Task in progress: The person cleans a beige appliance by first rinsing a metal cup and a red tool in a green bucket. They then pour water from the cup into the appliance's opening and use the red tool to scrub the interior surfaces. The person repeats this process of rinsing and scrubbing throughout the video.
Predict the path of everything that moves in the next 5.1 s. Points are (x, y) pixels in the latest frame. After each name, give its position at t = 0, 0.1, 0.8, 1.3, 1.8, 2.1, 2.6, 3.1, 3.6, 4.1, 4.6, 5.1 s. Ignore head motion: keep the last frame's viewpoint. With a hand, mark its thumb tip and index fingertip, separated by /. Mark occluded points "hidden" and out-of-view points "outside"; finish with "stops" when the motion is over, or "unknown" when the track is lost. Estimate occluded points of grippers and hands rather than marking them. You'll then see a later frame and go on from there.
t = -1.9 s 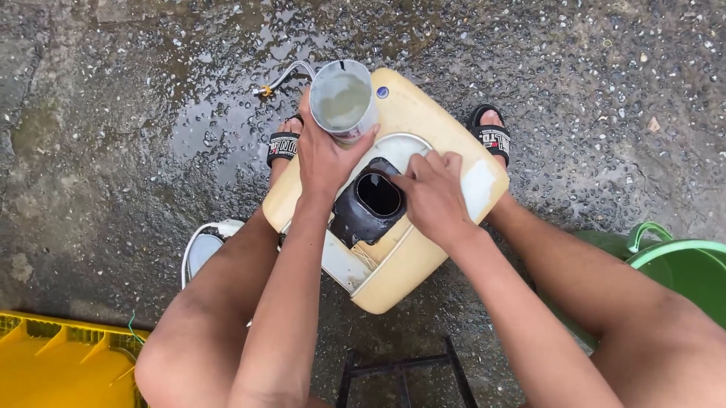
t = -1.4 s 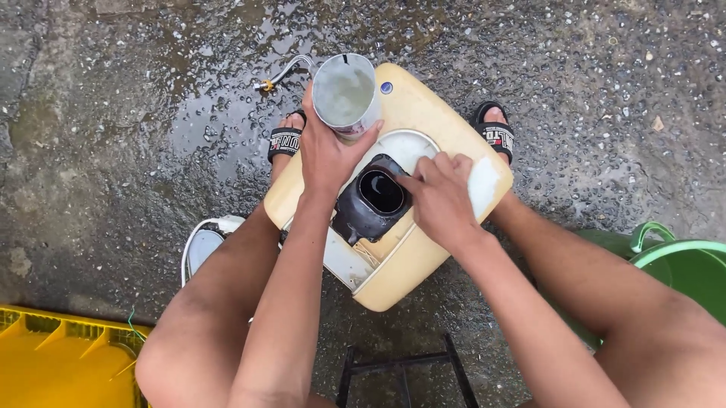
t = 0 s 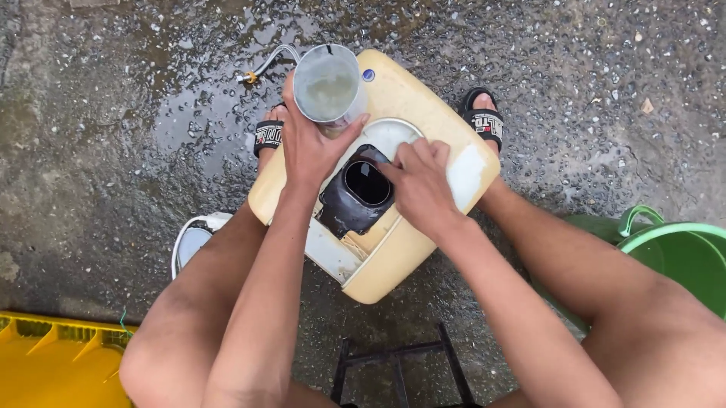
metal cup: (329, 88) (330, 78) (327, 81) (326, 84) (331, 81) (330, 79) (329, 78) (328, 80) (328, 71) stops
left hand: (365, 117)/(296, 68) (366, 117)/(298, 67) (371, 112)/(295, 60) (371, 110)/(294, 59) (372, 111)/(299, 61) (366, 114)/(296, 65) (366, 112)/(296, 63) (369, 107)/(296, 58) (364, 106)/(293, 55) stops
right hand: (394, 176)/(382, 167) (390, 175)/(382, 166) (395, 166)/(380, 166) (401, 168)/(383, 167) (395, 166)/(380, 165) (401, 181)/(389, 168) (396, 179)/(389, 168) (400, 177)/(386, 169) (400, 183)/(395, 167) (398, 193)/(395, 187) (398, 186)/(397, 167) (395, 181)/(392, 165)

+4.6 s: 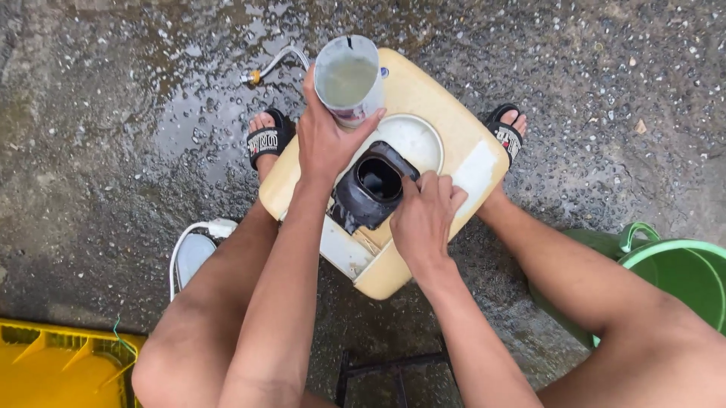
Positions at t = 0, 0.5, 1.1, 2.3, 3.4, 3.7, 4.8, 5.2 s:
thin red tool: hidden hidden hidden hidden (368, 153) (372, 155) (392, 167) (398, 167)
right hand: (408, 196)/(406, 177) (405, 190)/(402, 176) (409, 181)/(396, 171) (411, 170)/(393, 171) (388, 155)/(374, 152) (394, 158)/(381, 154) (402, 171)/(400, 167) (405, 182)/(403, 176)

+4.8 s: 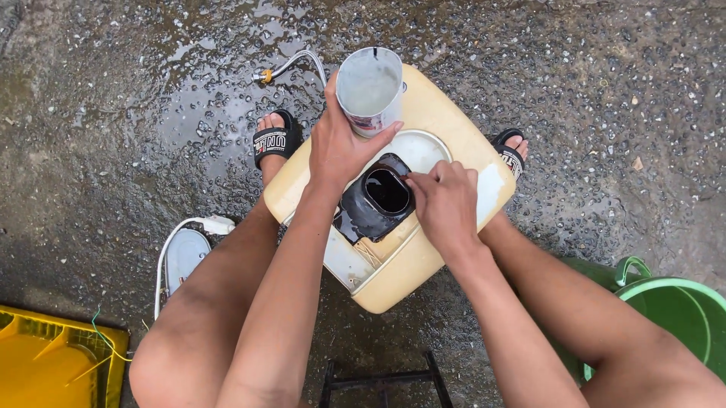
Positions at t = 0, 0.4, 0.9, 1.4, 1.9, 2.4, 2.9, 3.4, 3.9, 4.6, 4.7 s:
metal cup: (370, 88) (370, 87) (373, 91) (378, 87) (382, 84) (395, 77) (353, 106) (330, 108) (339, 110) stops
thin red tool: (404, 178) (409, 178) hidden hidden hidden (438, 214) (474, 170) (432, 166) (425, 166) stops
beige appliance: (389, 188) (389, 188) (389, 188) (389, 188) (398, 183) (420, 177) (427, 174) (409, 177) stops
left hand: (398, 126)/(335, 69) (397, 126)/(335, 71) (399, 127)/(338, 70) (404, 126)/(343, 68) (406, 124)/(349, 67) (422, 115)/(360, 61) (396, 125)/(322, 108) (326, 128)/(312, 135) (379, 127)/(304, 108) stops
right hand: (413, 182)/(412, 179) (416, 193)/(413, 187) (419, 200)/(416, 188) (419, 205)/(419, 200) (420, 211)/(421, 207) (436, 207)/(440, 182) (466, 174)/(470, 152) (440, 192)/(436, 169) (441, 188)/(428, 166) (447, 201)/(431, 172) (446, 199)/(430, 170)

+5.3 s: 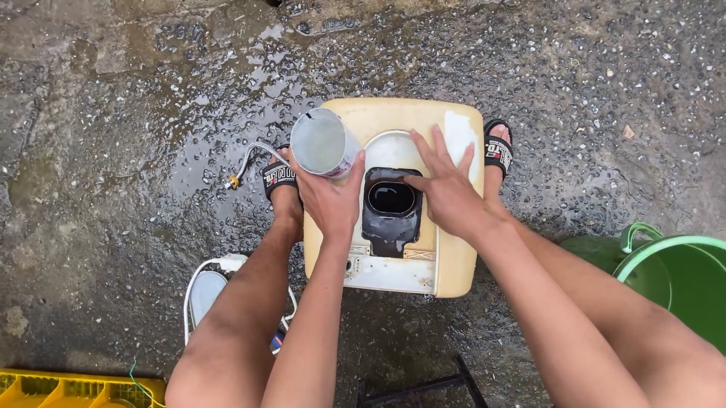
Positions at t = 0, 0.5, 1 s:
thin red tool: (400, 178) (404, 179) (423, 189)
right hand: (434, 186)/(405, 181) (434, 201)/(406, 178) (425, 198)/(421, 186)

